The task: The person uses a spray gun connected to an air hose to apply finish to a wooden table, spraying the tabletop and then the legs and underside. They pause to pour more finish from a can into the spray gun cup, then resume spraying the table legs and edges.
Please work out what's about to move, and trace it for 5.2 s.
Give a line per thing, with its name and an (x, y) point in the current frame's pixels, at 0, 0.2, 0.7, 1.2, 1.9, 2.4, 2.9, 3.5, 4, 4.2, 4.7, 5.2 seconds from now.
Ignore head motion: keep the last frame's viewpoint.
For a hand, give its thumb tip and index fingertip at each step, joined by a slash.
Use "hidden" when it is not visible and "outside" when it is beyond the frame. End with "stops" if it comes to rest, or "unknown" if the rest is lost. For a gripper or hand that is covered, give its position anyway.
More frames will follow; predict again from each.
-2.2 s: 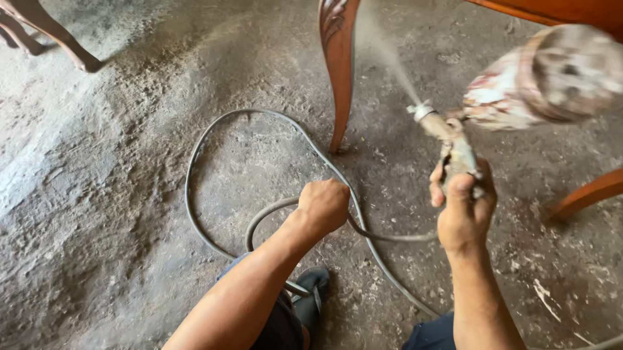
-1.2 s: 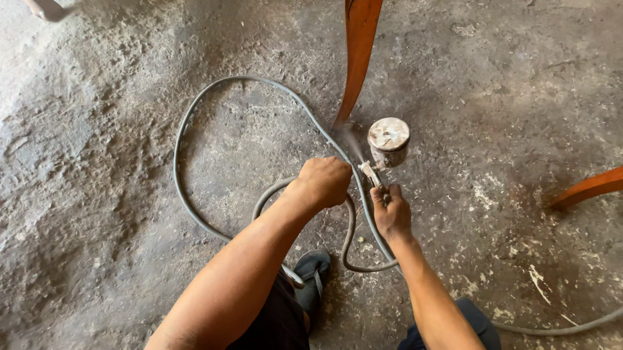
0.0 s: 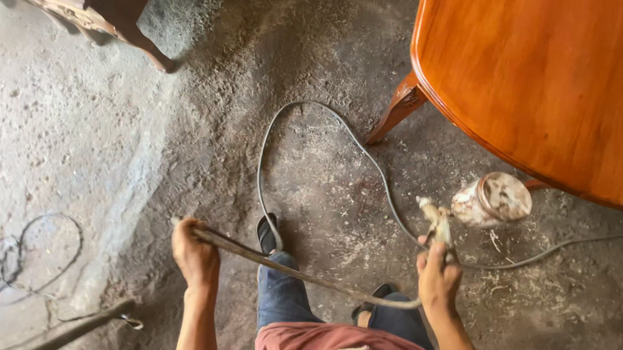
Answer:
metal spray gun with cup: (443, 222) (399, 186) (370, 146) (336, 121) (314, 106) (321, 57) outside outside outside outside outside outside
gray air hose: (238, 249) (132, 215) (192, 67) (281, 51) outside outside outside outside outside outside outside outside
round paint-stained cup lid: (506, 196) (450, 158) (416, 124) (354, 104) (342, 96) (349, 62) outside outside outside outside outside outside
left hand: (199, 226)/(196, 220) (93, 165)/(89, 168) (185, 54)/(198, 45) (262, 79)/(277, 68) outside outside outside outside outside outside outside outside
right hand: (438, 244)/(422, 243) (393, 201)/(381, 207) (355, 153)/(369, 164) (324, 116)/(340, 128) (301, 102)/(312, 114) (302, 43)/(312, 73) outside/(336, 3) outside outside outside outside outside

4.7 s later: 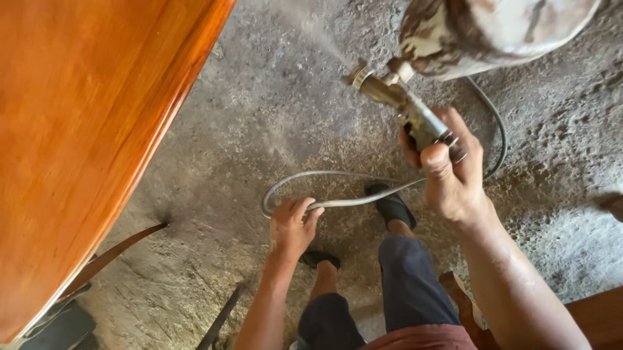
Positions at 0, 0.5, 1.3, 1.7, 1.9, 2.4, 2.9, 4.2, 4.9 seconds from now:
metal spray gun with cup: (409, 100) (420, 86) (438, 55) (462, 39) (429, 61) (374, 44) (294, 135) (72, 332) (73, 328)
gray air hose: (326, 204) (341, 206) (353, 206) (356, 197) (359, 196) (358, 186) (290, 221) (206, 331) (193, 335)
round paint-stained cup lid: (531, 17) (516, 9) outside outside outside (349, 23) (315, 101) hidden hidden
left hand: (321, 207)/(313, 201) (340, 210)/(331, 204) (349, 211)/(340, 204) (352, 204)/(343, 196) (352, 200)/(343, 191) (352, 193)/(345, 185) (286, 224)/(279, 221) (210, 332)/(204, 333) (197, 336)/(193, 337)
right hand: (435, 158)/(413, 132) (426, 139)/(435, 115) (438, 87)/(453, 84) (455, 86)/(471, 74) (429, 91)/(447, 81) (368, 73)/(397, 59) (313, 173)/(321, 147) (80, 342)/(92, 320) (81, 334)/(91, 319)

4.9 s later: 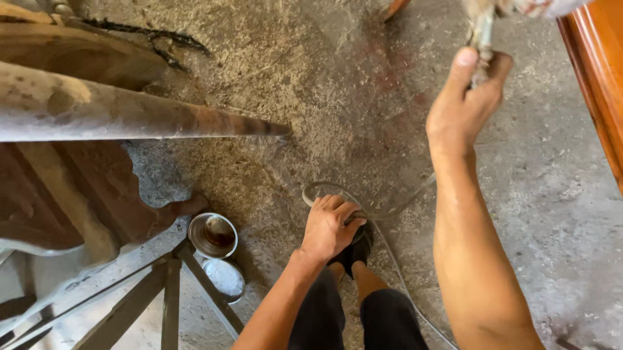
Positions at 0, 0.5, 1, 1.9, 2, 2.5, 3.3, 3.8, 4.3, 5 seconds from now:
metal spray gun with cup: (482, 29) (450, 89) (409, 77) (438, 20) (421, 87) (402, 90) (444, 2) (518, 235) outside outside
gray air hose: (362, 214) (353, 200) (352, 167) (364, 154) (365, 156) (323, 139) (356, 158) (346, 206) (396, 298) outside
round paint-stained cup lid: hidden (534, 57) (432, 34) (467, 47) (440, 50) (399, 64) (475, 28) (608, 236) outside outside
left hand: (362, 221)/(357, 210) (353, 208)/(351, 193) (349, 176)/(346, 161) (363, 160)/(359, 148) (362, 163)/(359, 151) (367, 167)/(364, 160) (349, 163)/(345, 151) (334, 200)/(339, 184) (394, 288)/(402, 271) outside
right hand: (471, 53)/(470, 60) (431, 121)/(446, 117) (392, 79)/(422, 71) (410, 79)/(438, 49) (405, 79)/(439, 57) (391, 99)/(412, 86) (420, 65)/(458, 36) (488, 264)/(515, 264) outside outside

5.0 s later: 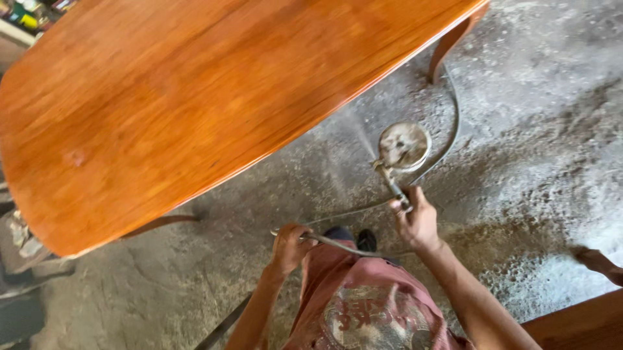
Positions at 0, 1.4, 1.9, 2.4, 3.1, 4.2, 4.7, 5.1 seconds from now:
metal spray gun with cup: (391, 178) outside outside outside outside outside outside outside
gray air hose: (319, 238) (478, 97) (540, 52) outside outside outside outside outside
round paint-stained cup lid: (403, 145) outside outside outside outside outside outside outside
left hand: (314, 240)/(309, 230) (464, 98)/(458, 96) (539, 52)/(532, 64) outside outside outside outside outside
right hand: (390, 200)/(403, 190) outside outside outside outside outside outside outside

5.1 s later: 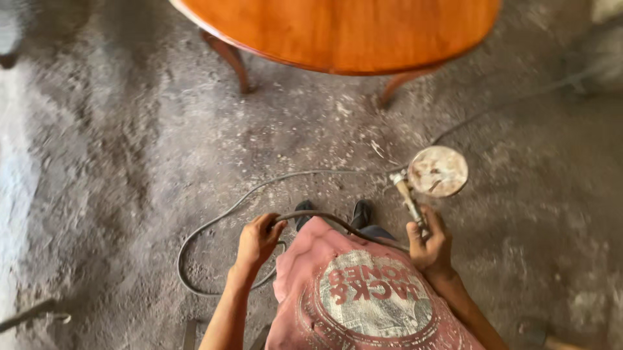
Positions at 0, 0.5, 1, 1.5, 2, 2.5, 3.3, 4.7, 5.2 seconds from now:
metal spray gun with cup: (408, 194) (477, 183) (575, 128) outside outside outside outside outside outside
gray air hose: (290, 215) (373, 201) (459, 178) (526, 90) (556, 56) (533, 55) outside hidden hidden
round paint-stained cup lid: (438, 171) (504, 150) (614, 94) outside outside outside outside outside outside
left hand: (284, 222)/(278, 216) (354, 206)/(347, 202) (433, 188)/(423, 187) (512, 95)/(496, 100) (530, 71)/(520, 84) (522, 64)/(517, 70) outside outside outside
right hand: (411, 221)/(418, 205) (477, 199)/(476, 199) (587, 149)/(569, 141) outside outside outside outside outside outside

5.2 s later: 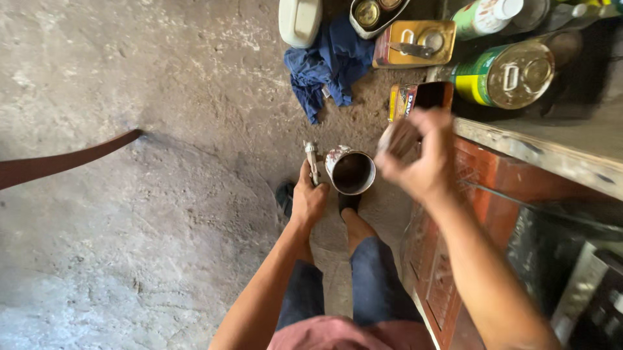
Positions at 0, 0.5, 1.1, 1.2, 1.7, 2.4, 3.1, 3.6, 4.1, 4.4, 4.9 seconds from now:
metal spray gun with cup: (326, 165) (319, 149) (331, 151) (332, 153) (327, 156) (327, 156) (328, 156) (328, 153) (321, 151) (317, 148) (325, 141)
round paint-stained cup lid: (399, 143) hidden hidden hidden hidden hidden hidden hidden hidden hidden (399, 51)
open rectangular Davies can: (421, 100) (421, 100) (421, 100) (421, 100) (421, 100) (421, 100) (421, 100) (421, 100) (422, 112) (414, 131) (403, 185)
wooden stirring stick: hidden hidden (412, 139) (413, 138) (422, 130) (427, 132) (432, 135) (417, 145) (417, 142) (425, 167) (435, 229)
left hand: (323, 183)/(310, 156) (325, 156)/(316, 139) (335, 161)/(329, 144) (336, 162)/(329, 143) (332, 164)/(323, 146) (328, 167)/(318, 146) (327, 170)/(317, 147) (330, 164)/(322, 145) (327, 161)/(321, 145) (322, 160)/(314, 142) (322, 159)/(312, 137)
right hand: (379, 153)/(411, 117) (436, 84)/(451, 66) (402, 130)/(414, 118) (411, 130)/(418, 124) (428, 124)/(424, 126) (432, 127)/(433, 125) (438, 130)/(439, 128) (410, 133)/(419, 128) (407, 126)/(418, 123) (410, 158)/(418, 152) (419, 232)/(423, 227)

